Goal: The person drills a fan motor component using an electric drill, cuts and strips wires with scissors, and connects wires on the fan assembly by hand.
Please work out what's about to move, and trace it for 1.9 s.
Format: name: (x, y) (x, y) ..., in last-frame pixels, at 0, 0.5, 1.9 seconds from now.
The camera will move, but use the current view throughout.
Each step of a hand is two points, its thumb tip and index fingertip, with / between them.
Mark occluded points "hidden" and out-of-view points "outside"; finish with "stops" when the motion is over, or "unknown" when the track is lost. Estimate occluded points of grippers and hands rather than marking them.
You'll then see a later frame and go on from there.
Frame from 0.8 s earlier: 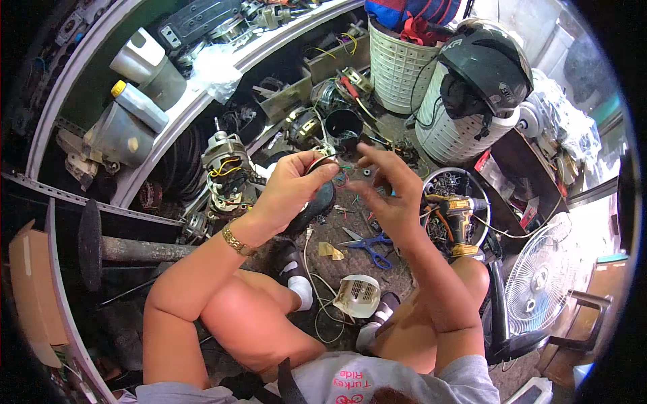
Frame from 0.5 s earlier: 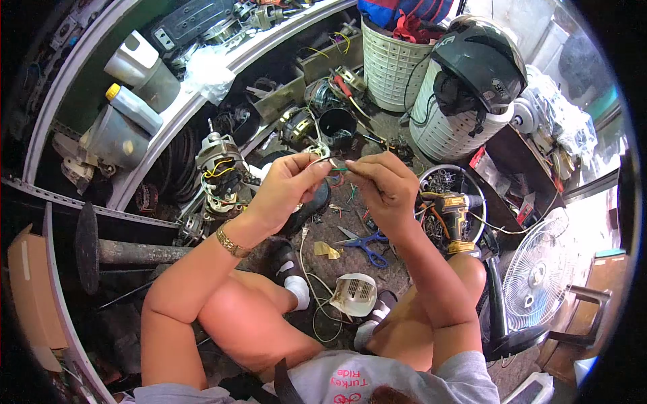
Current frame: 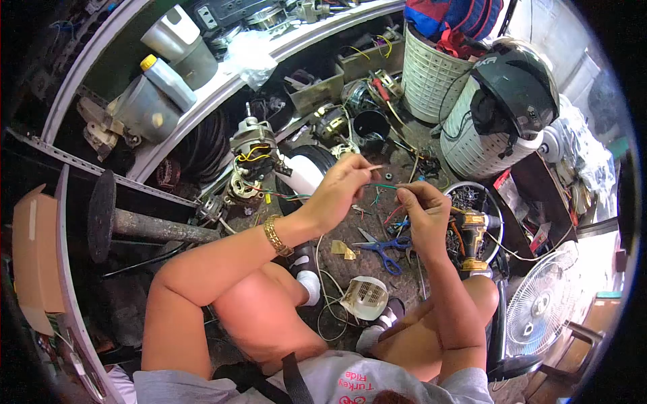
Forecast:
right hand: (397, 193)/(394, 191) (399, 194)/(408, 170) (393, 170)/(394, 173)

